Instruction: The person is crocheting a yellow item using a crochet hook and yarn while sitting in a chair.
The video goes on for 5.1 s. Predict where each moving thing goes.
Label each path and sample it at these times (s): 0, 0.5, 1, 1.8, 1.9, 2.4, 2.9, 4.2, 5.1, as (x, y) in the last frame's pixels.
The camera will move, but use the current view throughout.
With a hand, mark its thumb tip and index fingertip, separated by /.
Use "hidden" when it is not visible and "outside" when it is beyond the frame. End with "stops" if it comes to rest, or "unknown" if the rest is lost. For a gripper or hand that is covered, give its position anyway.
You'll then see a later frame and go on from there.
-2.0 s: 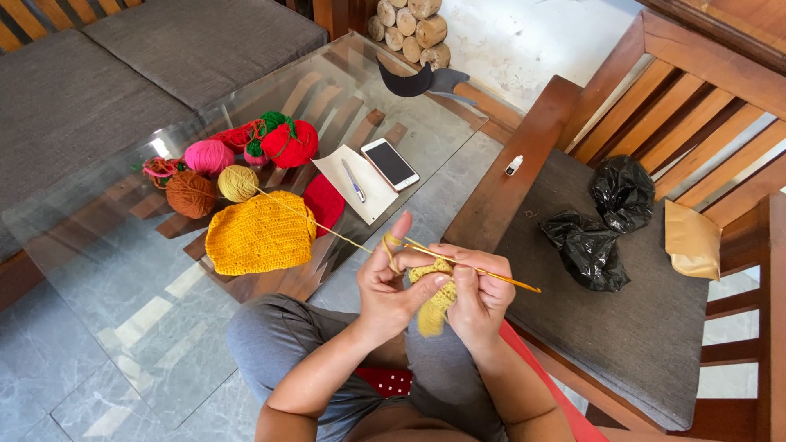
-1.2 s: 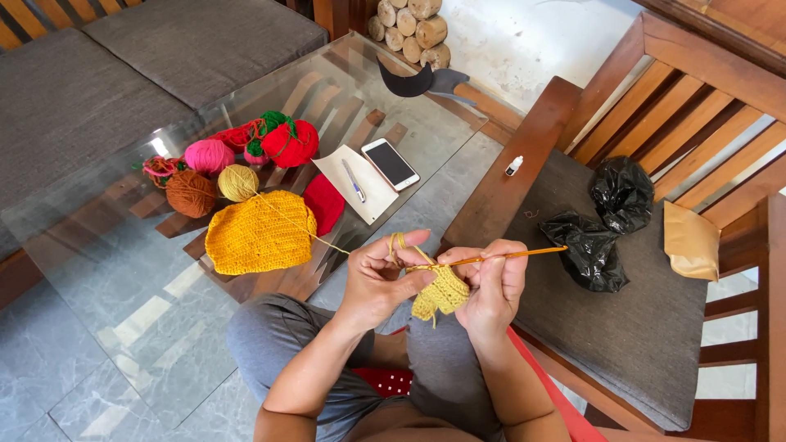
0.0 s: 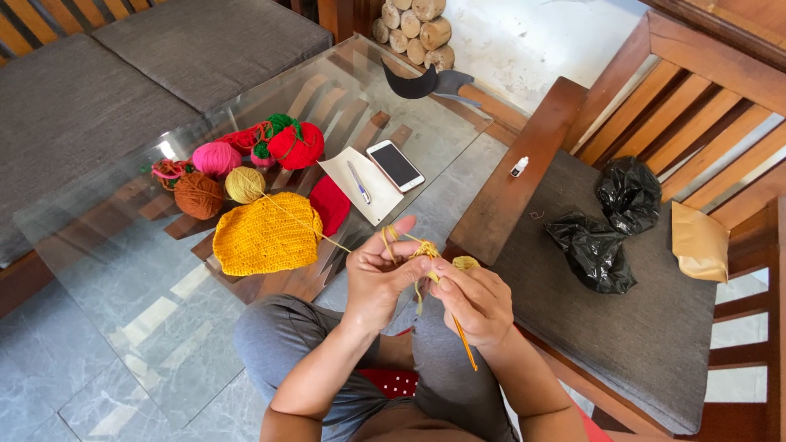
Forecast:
orange crochet hook: (452, 314) (475, 301) (481, 272) (493, 252) (494, 252) (462, 283) (488, 278) (455, 290) (479, 291)
small pale yellow crochet piece: (440, 264) (438, 281) (443, 290) (445, 301) (440, 296) (432, 284) (420, 270) (428, 289) (411, 277)
left hand: (430, 263)/(411, 221) (433, 277)/(424, 230) (447, 278)/(434, 246) (378, 257)/(388, 279) (401, 271)/(416, 212) (438, 276)/(409, 219) (423, 262)/(400, 205) (428, 274)/(410, 220) (406, 257)/(401, 231)
right hand: (434, 285)/(432, 289) (456, 288)/(458, 288) (462, 267)/(467, 266) (488, 254)/(481, 257) (484, 255)/(478, 256) (445, 271)/(445, 274) (472, 274)/(474, 271) (433, 282)/(440, 286) (467, 291)/(472, 286)

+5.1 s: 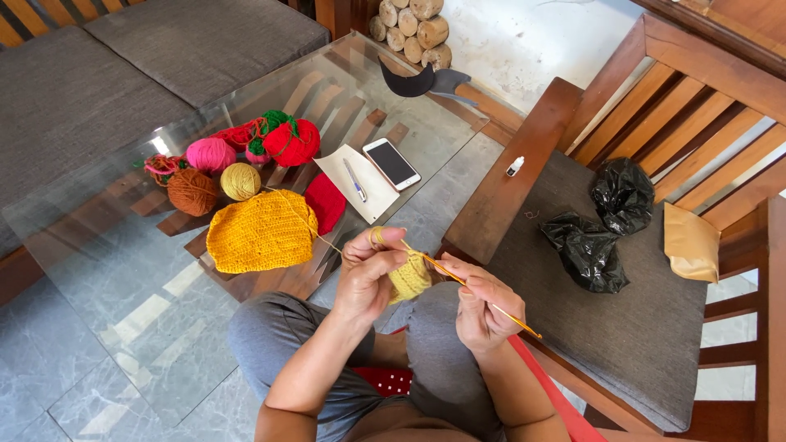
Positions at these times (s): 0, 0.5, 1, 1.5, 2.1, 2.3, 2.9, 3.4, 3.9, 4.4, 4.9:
orange crochet hook: (476, 292) (481, 281) (468, 295) (472, 297) (456, 307) (459, 303) (480, 263) (492, 253) (493, 262) (475, 273) (479, 257)
small pale yellow crochet piece: (409, 277) (411, 275) (393, 291) (397, 291) (385, 303) (382, 302) (436, 265) (450, 292) (447, 289) (451, 266) (443, 286)
left hand: (403, 258)/(398, 231) (425, 267)/(413, 230) (414, 273)/(421, 233) (417, 282)/(423, 233) (401, 284)/(425, 234) (395, 281)/(412, 237) (450, 271)/(425, 220) (411, 234)/(397, 233) (435, 282)/(407, 192) (450, 277)/(389, 192) (445, 273)/(391, 198)
right hand: (465, 292)/(470, 287) (476, 284)/(478, 276) (456, 294)/(459, 294) (461, 296)/(458, 293) (450, 308)/(443, 303) (451, 304)/(446, 299) (464, 262)/(464, 258) (490, 250)/(483, 250) (489, 261)/(484, 257) (460, 269)/(461, 266) (477, 257)/(475, 253)

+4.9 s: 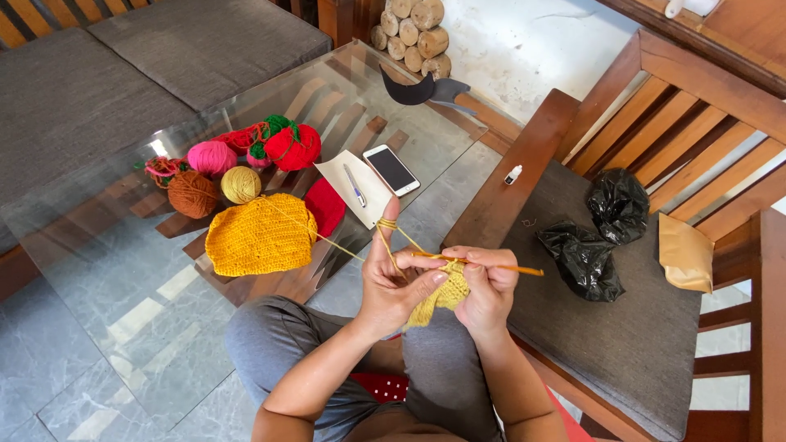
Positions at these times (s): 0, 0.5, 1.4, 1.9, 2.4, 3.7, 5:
orange crochet hook: (479, 263) (488, 255) (496, 259) (500, 249) (499, 259) (499, 273) (492, 260)
left hand: (446, 278)/(393, 204) (440, 283)/(400, 201) (430, 280)/(415, 216) (442, 284)/(419, 213) (439, 280)/(419, 218) (445, 273)/(393, 202) (443, 273)/(393, 204)
right hand: (477, 263)/(475, 260) (493, 254)/(484, 254) (487, 262)/(483, 262) (500, 253)/(490, 255) (491, 258)/(485, 259) (482, 267)/(490, 270) (489, 260)/(485, 261)

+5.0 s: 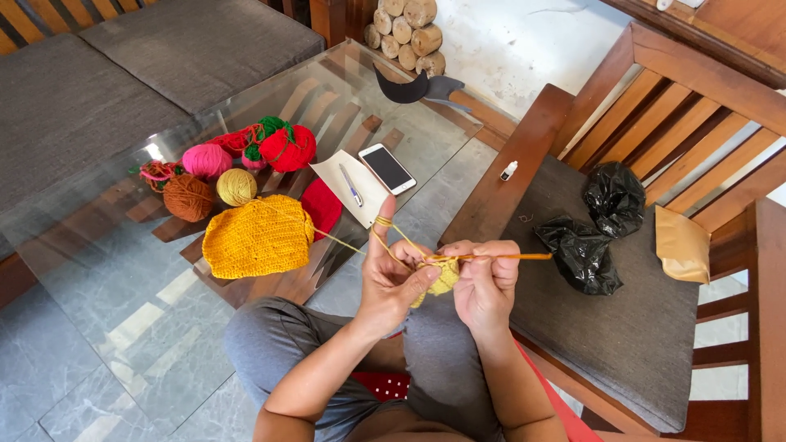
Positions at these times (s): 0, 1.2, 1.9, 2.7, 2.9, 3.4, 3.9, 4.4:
orange crochet hook: (486, 257) (467, 270) (503, 277) (492, 261) (488, 253) (495, 253) (497, 258) (497, 260)
small pale yellow crochet piece: (440, 276) (439, 260) (441, 276) (451, 266) (444, 270) (427, 274) stops
left hand: (437, 271)/(386, 203) (451, 282)/(383, 271) (439, 267)/(350, 212) (453, 280)/(378, 212) (447, 275)/(380, 207) (433, 270)/(391, 200) (431, 274)/(409, 210) (429, 273)/(408, 208)
right hand: (483, 257)/(479, 258) (447, 261)/(455, 261) (492, 271)/(490, 270) (485, 259)/(481, 257) (490, 254)/(483, 252) (493, 254)/(485, 252) (488, 259)/(483, 256) (481, 260)/(480, 258)

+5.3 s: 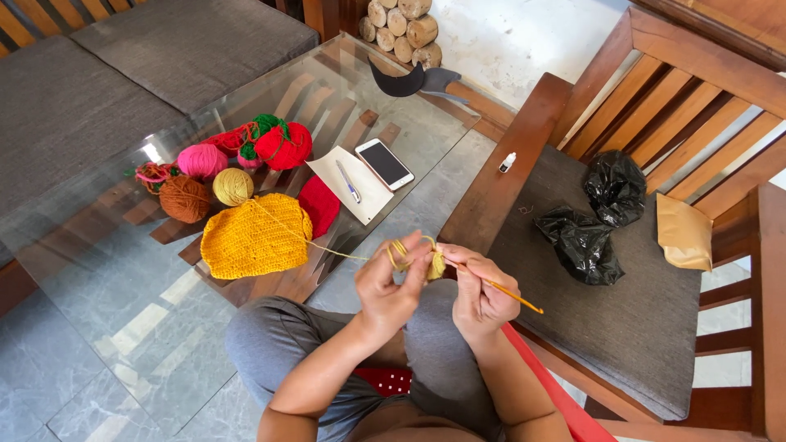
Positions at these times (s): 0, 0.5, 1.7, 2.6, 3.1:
orange crochet hook: (489, 282) (484, 291) (492, 260) (464, 302) (466, 280)
small pale yellow crochet piece: (435, 264) (439, 263) (441, 273) (433, 279) (430, 283)
left hand: (427, 255)/(423, 242) (437, 250)/(433, 244) (443, 267)/(366, 211) (436, 271)/(424, 225) (438, 271)/(415, 219)
right hand: (460, 264)/(468, 265) (452, 265)/(464, 269) (460, 249)/(466, 251) (439, 284)/(449, 286) (442, 268)/(450, 271)

